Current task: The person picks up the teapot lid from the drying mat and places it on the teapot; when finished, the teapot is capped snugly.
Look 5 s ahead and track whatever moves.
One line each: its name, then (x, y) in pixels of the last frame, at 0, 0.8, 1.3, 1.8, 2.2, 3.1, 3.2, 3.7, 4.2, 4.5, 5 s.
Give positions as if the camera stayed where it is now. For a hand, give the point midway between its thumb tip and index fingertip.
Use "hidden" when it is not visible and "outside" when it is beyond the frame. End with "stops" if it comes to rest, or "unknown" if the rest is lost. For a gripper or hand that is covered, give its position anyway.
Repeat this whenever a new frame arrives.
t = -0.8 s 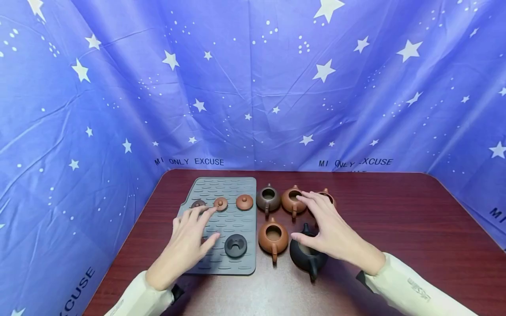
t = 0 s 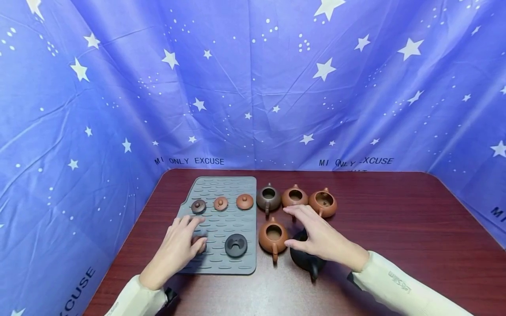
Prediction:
orange-brown clay teapot lid: (200, 247) (200, 247) (199, 246) (199, 246) (202, 245) (250, 228) (257, 227) (276, 231) stops
left hand: (207, 230) (203, 243) (202, 246) (201, 247) (203, 245) (253, 230) (261, 230) (280, 230) (281, 233) (271, 230) (243, 239)

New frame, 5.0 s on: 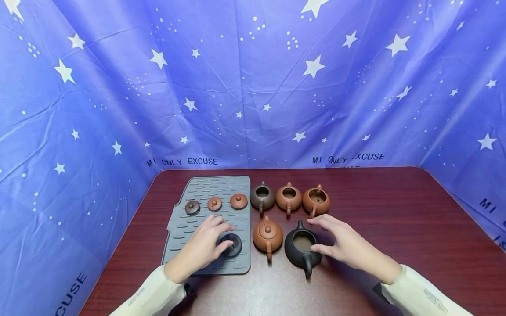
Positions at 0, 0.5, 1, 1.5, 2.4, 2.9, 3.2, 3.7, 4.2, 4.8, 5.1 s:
black teapot lid: (230, 245) (231, 245) (231, 246) (236, 238) (305, 242) stops
left hand: (237, 238) (235, 245) (234, 247) (240, 239) (309, 240) (310, 239) (310, 241) (280, 221) (213, 198) (198, 204) (196, 205)
right hand: (314, 236) (316, 244) (316, 247) (316, 247) (316, 248) (316, 248) (316, 248) (311, 230) (285, 203) (270, 193) (269, 193)

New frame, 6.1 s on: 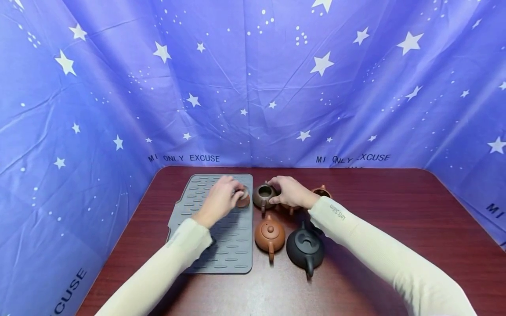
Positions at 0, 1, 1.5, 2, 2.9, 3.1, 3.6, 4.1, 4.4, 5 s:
dark brown teapot lid: (242, 192) (266, 191) stops
small orange clay teapot lid: (217, 202) (217, 202) (217, 202) (217, 202) (243, 192) (267, 190) (294, 192) stops
left hand: (247, 193) (264, 187) (229, 195) (225, 202) (250, 193) (274, 189) (300, 190) (294, 186) (258, 179) (245, 196)
right hand: (272, 193) (284, 183) (301, 192) (299, 195) (301, 196) (301, 196) (302, 197) (307, 193) (326, 190) (330, 201)

